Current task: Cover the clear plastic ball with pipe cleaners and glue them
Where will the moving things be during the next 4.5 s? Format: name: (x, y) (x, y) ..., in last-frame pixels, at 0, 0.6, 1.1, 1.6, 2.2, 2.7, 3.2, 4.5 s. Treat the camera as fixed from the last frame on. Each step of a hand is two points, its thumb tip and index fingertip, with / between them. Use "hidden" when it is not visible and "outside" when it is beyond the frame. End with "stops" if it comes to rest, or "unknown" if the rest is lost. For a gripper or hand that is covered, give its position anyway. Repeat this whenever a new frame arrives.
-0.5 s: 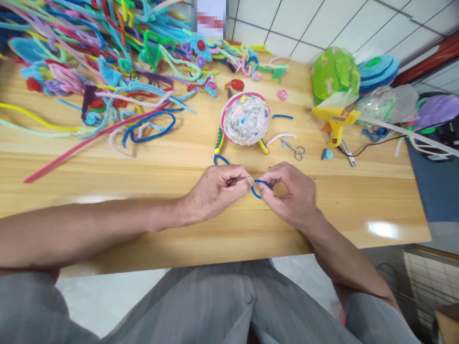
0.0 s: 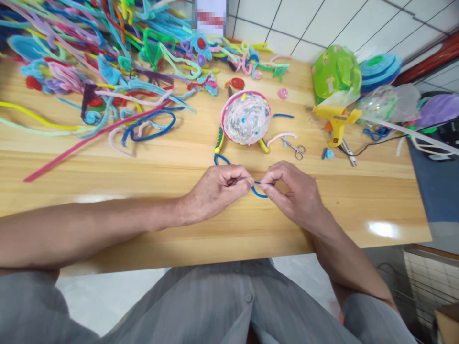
dark blue pipe cleaner loop: (261, 189) (262, 187) (263, 191) (261, 186) (262, 186) (262, 181) (263, 182) (264, 174)
left hand: (252, 182)/(247, 194) (251, 180)/(248, 191) (253, 185)/(248, 197) (252, 181)/(247, 193) (252, 179)/(246, 191) (253, 174)/(245, 187) (254, 179)/(246, 190) (254, 172)/(241, 186)
right hand: (263, 182)/(264, 189) (257, 182)/(260, 184) (261, 182)/(260, 190) (264, 178)/(263, 184) (260, 181)/(260, 178) (268, 177)/(269, 172) (271, 177)/(270, 169) (265, 182)/(264, 183)

